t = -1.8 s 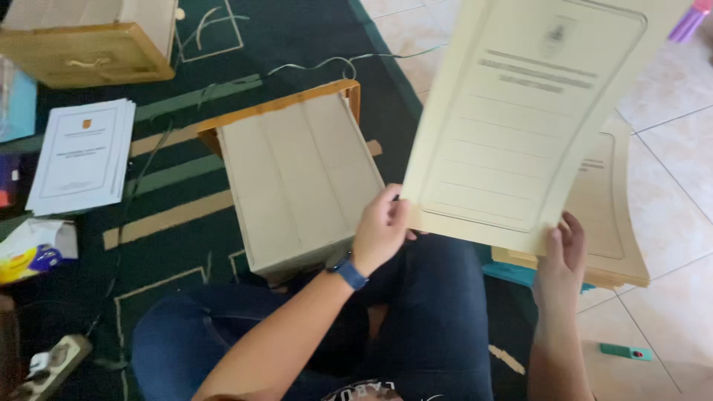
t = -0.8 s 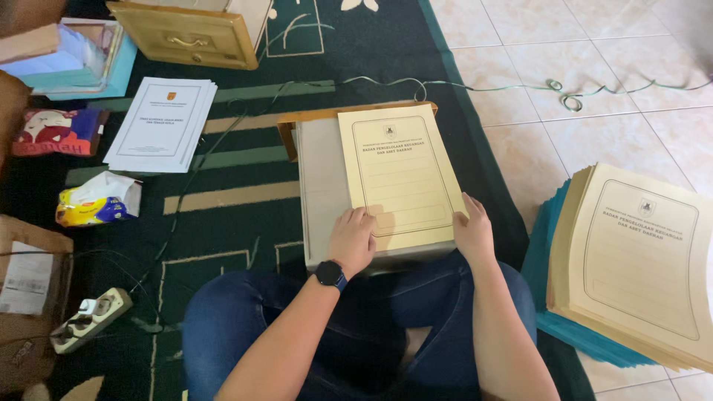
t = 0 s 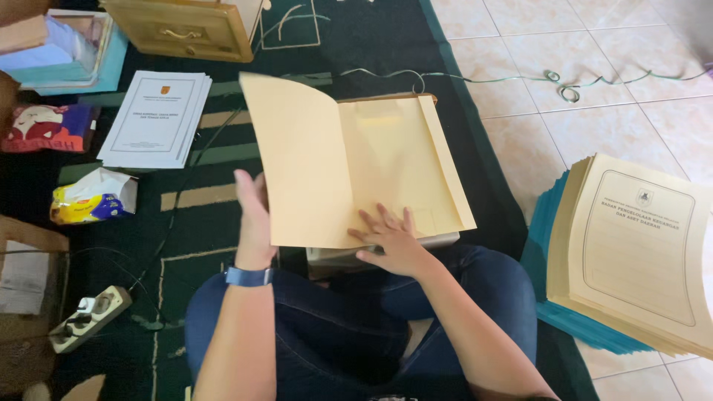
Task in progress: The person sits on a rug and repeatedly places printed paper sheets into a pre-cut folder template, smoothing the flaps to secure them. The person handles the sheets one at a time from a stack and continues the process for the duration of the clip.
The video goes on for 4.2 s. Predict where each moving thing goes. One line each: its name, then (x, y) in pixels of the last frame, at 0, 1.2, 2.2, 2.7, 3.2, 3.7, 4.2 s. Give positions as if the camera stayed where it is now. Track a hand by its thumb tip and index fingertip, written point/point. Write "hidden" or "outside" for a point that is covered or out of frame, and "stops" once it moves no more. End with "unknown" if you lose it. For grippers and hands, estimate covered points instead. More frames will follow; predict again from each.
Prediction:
yellow printed paper folder: (356, 173) (353, 174) (335, 177) stops
left hand: (240, 167)/(292, 155) (363, 219)/(355, 193) (358, 213)/(335, 191) (357, 214)/(340, 191) (362, 231)/(340, 191) (382, 231)/(358, 194) (387, 256)/(369, 199)
right hand: (354, 255)/(351, 235) (460, 202)/(475, 183) (449, 208)/(444, 192) (407, 163)/(413, 142) (392, 199)/(409, 160) (402, 194)/(412, 173) (375, 198)/(386, 170)

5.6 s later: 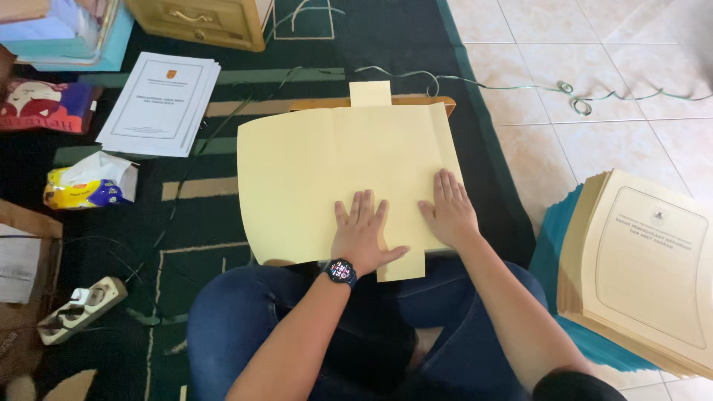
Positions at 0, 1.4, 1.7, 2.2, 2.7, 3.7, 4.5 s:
yellow printed paper folder: (349, 180) (365, 179) (358, 179) (365, 174) (404, 274) stops
yellow printed paper folder: (653, 265) (653, 265) (653, 265) (653, 265) (649, 264) (549, 155) (357, 175)
left hand: (407, 251)/(385, 203) (409, 156)/(401, 127) (359, 118)/(339, 99) (401, 197)/(392, 175) (582, 299)/(569, 299) (483, 229)/(477, 219) (265, 208)/(258, 190)
right hand: (420, 203)/(437, 177) (429, 240)/(442, 208) (426, 238)/(439, 205) (473, 226)/(470, 205) outside (565, 253)/(576, 236) (456, 208)/(473, 184)

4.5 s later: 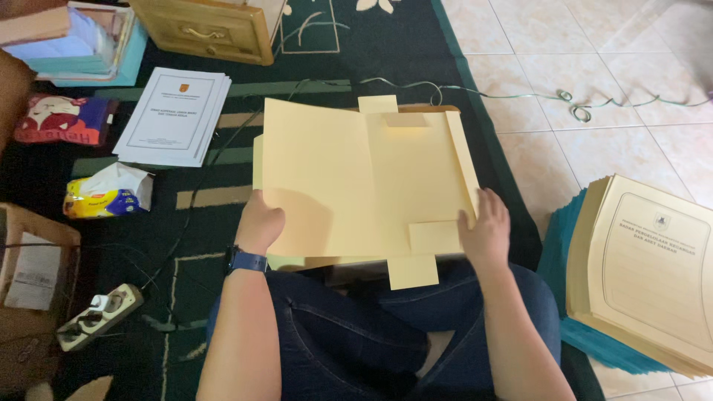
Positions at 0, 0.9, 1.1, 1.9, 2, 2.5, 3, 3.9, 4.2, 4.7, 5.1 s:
yellow printed paper folder: (368, 182) (351, 197) (349, 197) (349, 193) (349, 192) (349, 195) (353, 196) (352, 190) (357, 190) (360, 196) (358, 202)
left hand: (281, 213)/(274, 197) (249, 240)/(241, 228) (243, 237)/(235, 227) (394, 232)/(381, 203) (393, 232)/(380, 203) (393, 232)/(381, 204) (393, 231)/(381, 203) (405, 263)/(381, 203) (404, 269)/(380, 203) stops
right hand: (463, 213)/(479, 190) (475, 223)/(477, 214) (475, 222)/(481, 210) (472, 222)/(477, 209) (471, 222)/(477, 208) (435, 193)/(450, 175) (421, 164)/(432, 145) (391, 269)/(400, 214) (413, 218)/(429, 191) (357, 136)/(370, 117) (352, 131)/(362, 114)

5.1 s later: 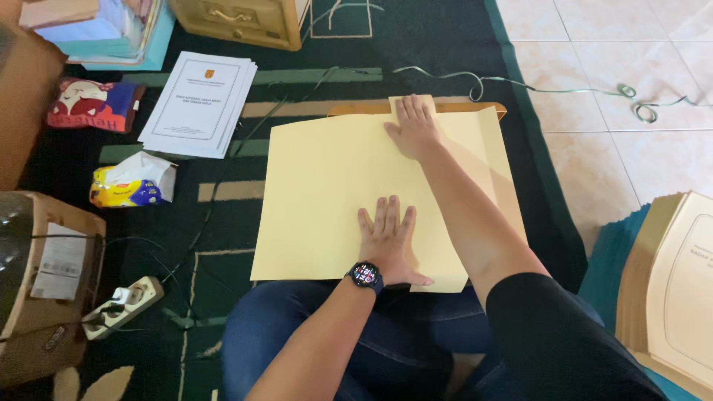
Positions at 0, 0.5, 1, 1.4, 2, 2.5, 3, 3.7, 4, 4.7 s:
yellow printed paper folder: (384, 195) (383, 193) (388, 191) (395, 189) (415, 200) (444, 294) stops
yellow printed paper folder: (688, 284) (688, 284) (688, 284) (688, 284) (688, 284) (710, 297) outside (430, 158) (439, 188) (435, 184)
left hand: (431, 285)/(412, 209) (436, 283)/(414, 207) (429, 148)/(433, 124) (380, 177)/(363, 155) (412, 237)/(411, 210) (592, 333)/(598, 325) (607, 325)/(598, 320) (406, 205)/(393, 181) (402, 209)/(403, 196) (423, 211)/(410, 202)
right hand: (384, 123)/(397, 103) (467, 190)/(490, 165) (469, 217)/(491, 186) (469, 214)/(490, 184) (684, 330)/(690, 308) (625, 325)/(668, 337) outside (521, 231)/(533, 208) (511, 242)/(519, 220) (432, 276)/(417, 250)

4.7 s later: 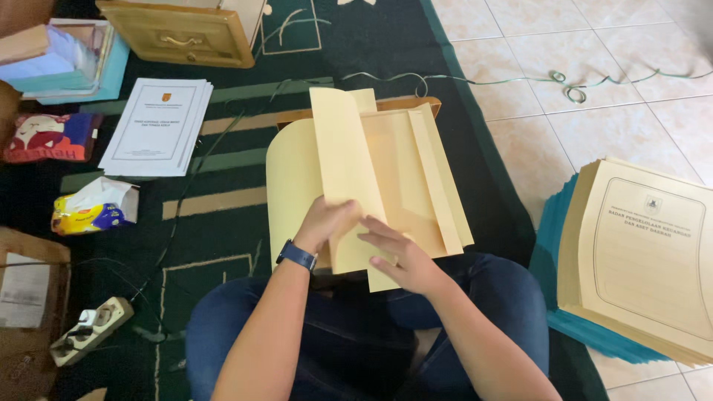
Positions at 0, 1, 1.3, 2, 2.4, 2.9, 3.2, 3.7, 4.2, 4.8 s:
yellow printed paper folder: (379, 178) (345, 189) (334, 191) (339, 190) (350, 189) (349, 190) (347, 191) (345, 192) (339, 191) (339, 189)
left hand: (359, 201)/(351, 196) (244, 218)/(236, 215) (225, 221)/(221, 218) (263, 198)/(239, 184) (363, 213)/(351, 187) (363, 214)/(351, 188) (359, 213)/(350, 191) (391, 266)/(371, 200) stops
right hand: (368, 258)/(355, 236) (472, 203)/(474, 192) (466, 200)/(465, 184) (457, 206)/(457, 187) (458, 207)/(459, 189) (456, 211)/(459, 192) (445, 220)/(443, 194) (397, 140)/(408, 120) (393, 159)/(407, 138) (335, 131)/(342, 110)

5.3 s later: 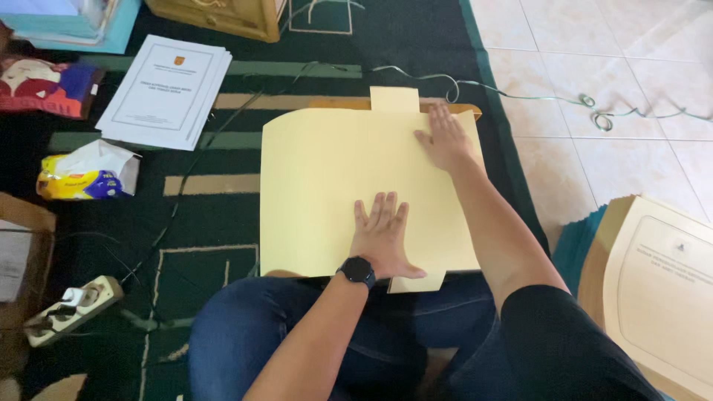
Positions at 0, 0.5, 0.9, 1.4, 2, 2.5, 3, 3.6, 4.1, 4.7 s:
yellow printed paper folder: (368, 189) (374, 190) (384, 188) (392, 191) (393, 187) (393, 189) (327, 188) stops
yellow printed paper folder: (668, 290) (668, 290) (668, 290) (668, 290) (670, 299) (671, 298) (442, 192) (420, 187) (412, 201) (422, 200)
left hand: (427, 276)/(405, 206) (429, 276)/(409, 204) (434, 275)/(413, 204) (436, 275)/(417, 210) (419, 232)/(404, 207) (415, 232)/(404, 208) (421, 218)/(418, 196) (389, 191)/(383, 173) (422, 217)/(418, 214) (415, 221)/(417, 221)
right hand: (416, 129)/(431, 109) (464, 233)/(484, 208) (476, 226)/(490, 202) (462, 244)/(485, 217) (596, 278)/(634, 283) (626, 290)/(622, 296) (435, 258)/(432, 259) (463, 236)/(483, 215) (466, 246)/(462, 218) (459, 246)/(466, 218)

